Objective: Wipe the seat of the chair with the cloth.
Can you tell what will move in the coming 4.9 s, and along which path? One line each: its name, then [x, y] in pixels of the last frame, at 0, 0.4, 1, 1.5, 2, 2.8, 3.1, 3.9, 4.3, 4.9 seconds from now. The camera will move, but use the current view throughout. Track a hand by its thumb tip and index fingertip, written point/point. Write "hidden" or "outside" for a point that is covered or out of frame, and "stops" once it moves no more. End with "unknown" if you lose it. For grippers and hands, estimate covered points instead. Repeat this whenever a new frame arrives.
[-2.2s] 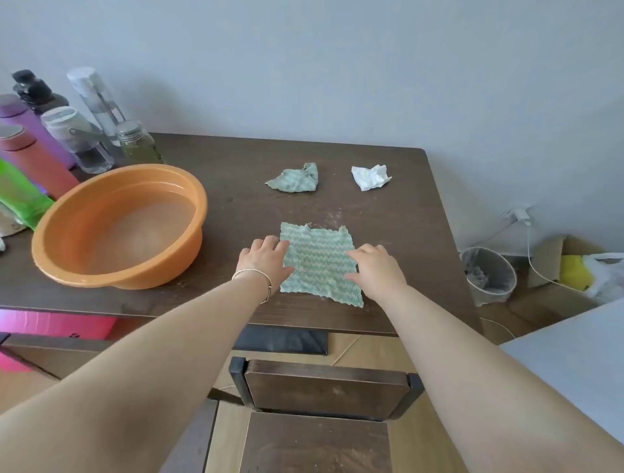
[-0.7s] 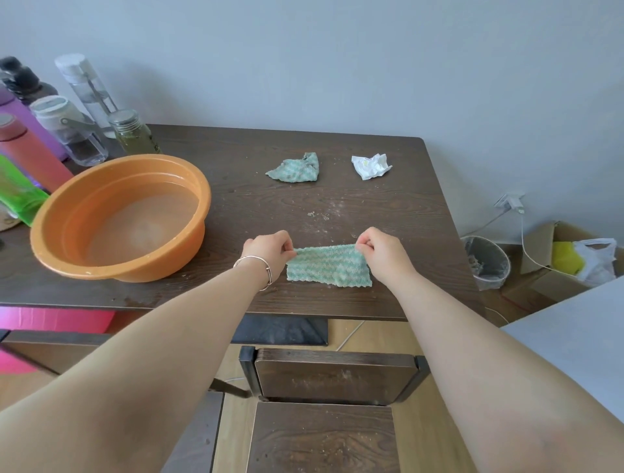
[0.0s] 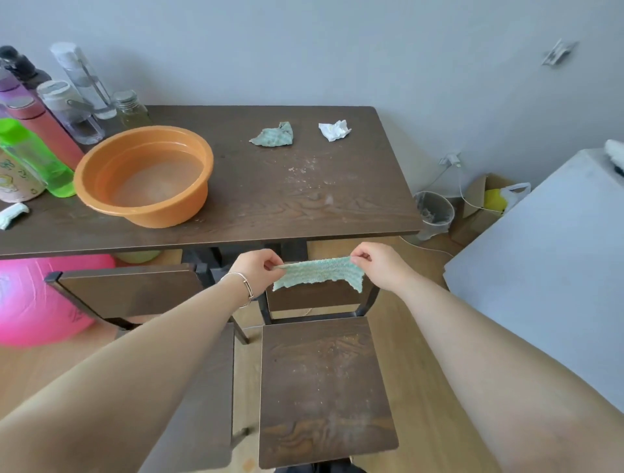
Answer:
green and white zigzag cloth: [318, 273] [328, 359] [333, 418] [323, 391] [324, 386] [308, 390] [302, 388] [301, 380] [276, 338] [266, 359]
left hand: [284, 268]/[282, 267] [294, 360]/[293, 360] [304, 427]/[302, 427] [297, 386]/[294, 384] [299, 382]/[293, 366] [282, 385]/[272, 364] [277, 390]/[270, 368] [267, 390]/[258, 370] [258, 381]/[249, 363] [244, 397]/[239, 379]
right hand: [354, 256]/[351, 260] [362, 344]/[360, 347] [356, 402]/[356, 407] [343, 372]/[342, 374] [342, 379]/[347, 372] [320, 381]/[319, 380] [312, 386]/[309, 377] [300, 383]/[298, 374] [278, 336]/[277, 330] [268, 360]/[268, 360]

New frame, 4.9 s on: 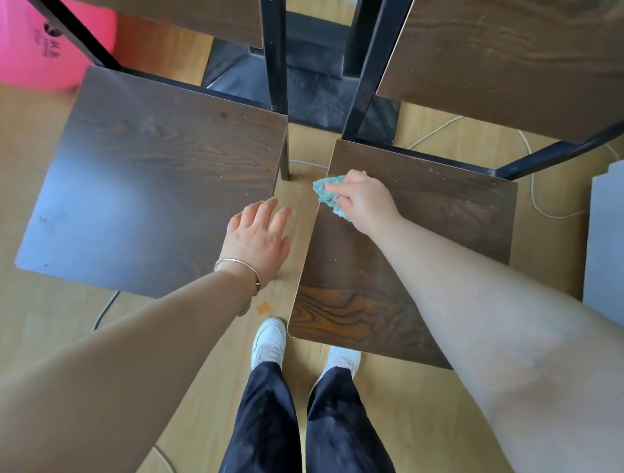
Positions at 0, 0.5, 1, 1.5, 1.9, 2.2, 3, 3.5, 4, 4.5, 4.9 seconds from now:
green and white zigzag cloth: [331, 193] [318, 312] [333, 330] [407, 156] [380, 184] [365, 246] [340, 368] [474, 194] [425, 172] [397, 259] [369, 341]
left hand: [286, 234]/[283, 207] [297, 264]/[294, 231] [307, 268]/[305, 236] [352, 205]/[351, 173] [344, 220]/[343, 190] [340, 237]/[337, 205] [338, 286]/[337, 255] [378, 209]/[377, 178] [373, 207]/[371, 179] [363, 251]/[363, 220] [358, 294]/[358, 263]
right hand: [335, 195]/[334, 195] [317, 319]/[315, 314] [343, 333]/[329, 315] [420, 152]/[414, 143] [382, 188]/[379, 174] [367, 254]/[359, 245] [345, 376]/[331, 365] [494, 181]/[485, 171] [428, 174]/[426, 163] [399, 270]/[389, 261] [375, 353]/[361, 342]

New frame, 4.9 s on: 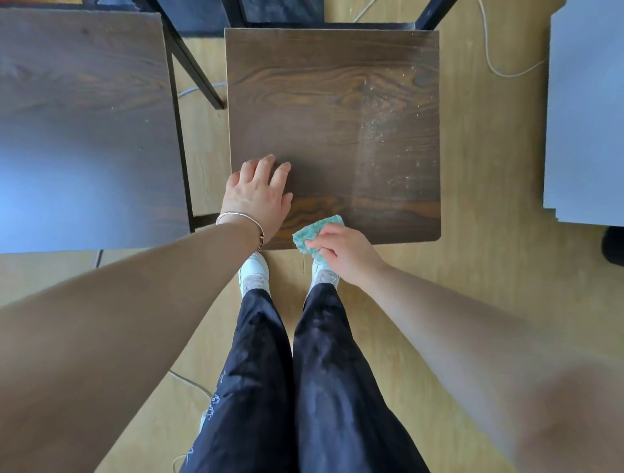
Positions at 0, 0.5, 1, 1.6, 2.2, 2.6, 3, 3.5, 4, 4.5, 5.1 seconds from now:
green and white zigzag cloth: [315, 236] [383, 136] [382, 43] [359, 141] [351, 245] [405, 176] [417, 44] [403, 118] [382, 232] [430, 129] [425, 64]
left hand: [287, 193]/[281, 162] [306, 157]/[301, 120] [326, 127]/[313, 97] [331, 159]/[321, 129] [329, 171]/[322, 140] [348, 127]/[340, 92] [357, 85]/[348, 51] [359, 123]/[348, 89] [364, 190]/[357, 158] [358, 164]/[350, 134] [360, 132]/[350, 102]
right hand: [322, 244]/[309, 240] [391, 126]/[381, 116] [386, 23]/[382, 14] [367, 145]/[356, 138] [363, 253]/[349, 248] [416, 175]/[406, 163] [432, 25]/[424, 16] [412, 120]/[398, 116] [392, 237]/[376, 234] [441, 120]/[429, 112] [435, 55]/[422, 56]

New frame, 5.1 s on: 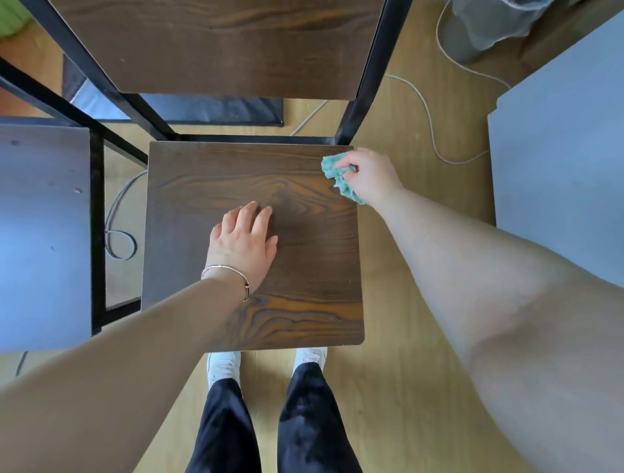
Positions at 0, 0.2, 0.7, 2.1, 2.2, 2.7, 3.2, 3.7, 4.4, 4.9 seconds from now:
green and white zigzag cloth: [340, 175] [341, 229] [335, 336] [210, 340] [188, 341] [129, 363] [263, 261] [266, 263] [264, 244] [274, 220]
left hand: [271, 239]/[263, 210] [268, 248]/[259, 219] [271, 299]/[266, 267] [130, 291]/[122, 256] [112, 294]/[105, 261] [93, 292]/[85, 259] [197, 245]/[190, 213] [244, 237]/[238, 260] [218, 231]/[223, 235] [213, 241]/[217, 239]
right hand: [348, 168]/[337, 167] [353, 229]/[340, 229] [349, 341]/[333, 340] [220, 339]/[214, 333] [201, 343]/[193, 337] [143, 351]/[130, 346] [274, 255]/[271, 242] [270, 262]/[263, 249] [303, 236]/[297, 232] [332, 223]/[323, 218]

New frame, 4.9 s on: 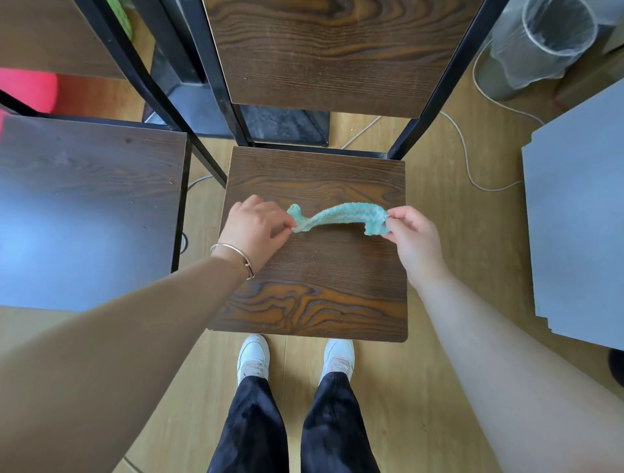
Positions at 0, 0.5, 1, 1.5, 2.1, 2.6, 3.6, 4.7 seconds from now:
green and white zigzag cloth: [340, 215] [330, 263] [334, 269] [311, 266] [325, 229] [359, 172] [255, 357] [247, 310]
left hand: [288, 228]/[291, 226] [279, 275]/[290, 267] [280, 260]/[269, 235] [263, 253]/[250, 224] [254, 240]/[244, 215] [259, 212]/[251, 190] [243, 277]/[238, 251] [198, 281]/[194, 257]
right hand: [390, 222]/[382, 217] [372, 259]/[380, 265] [370, 274]/[376, 270] [322, 262]/[320, 256] [332, 237]/[330, 223] [361, 169]/[368, 165] [271, 354]/[262, 355] [257, 321]/[251, 312]

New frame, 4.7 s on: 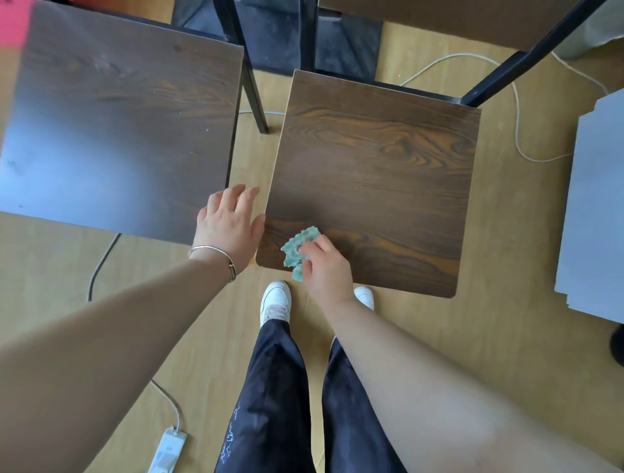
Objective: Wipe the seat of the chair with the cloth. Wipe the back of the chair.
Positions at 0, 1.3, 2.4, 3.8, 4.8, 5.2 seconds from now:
green and white zigzag cloth: [299, 251] outside [294, 73] outside [329, 44] outside
left hand: [259, 214]/[252, 189] outside [237, 64]/[236, 35] [274, 19]/outside [278, 51]/[275, 22] outside
right hand: [309, 263]/[303, 253] outside [292, 79]/[298, 72] outside [341, 42]/[340, 46] outside

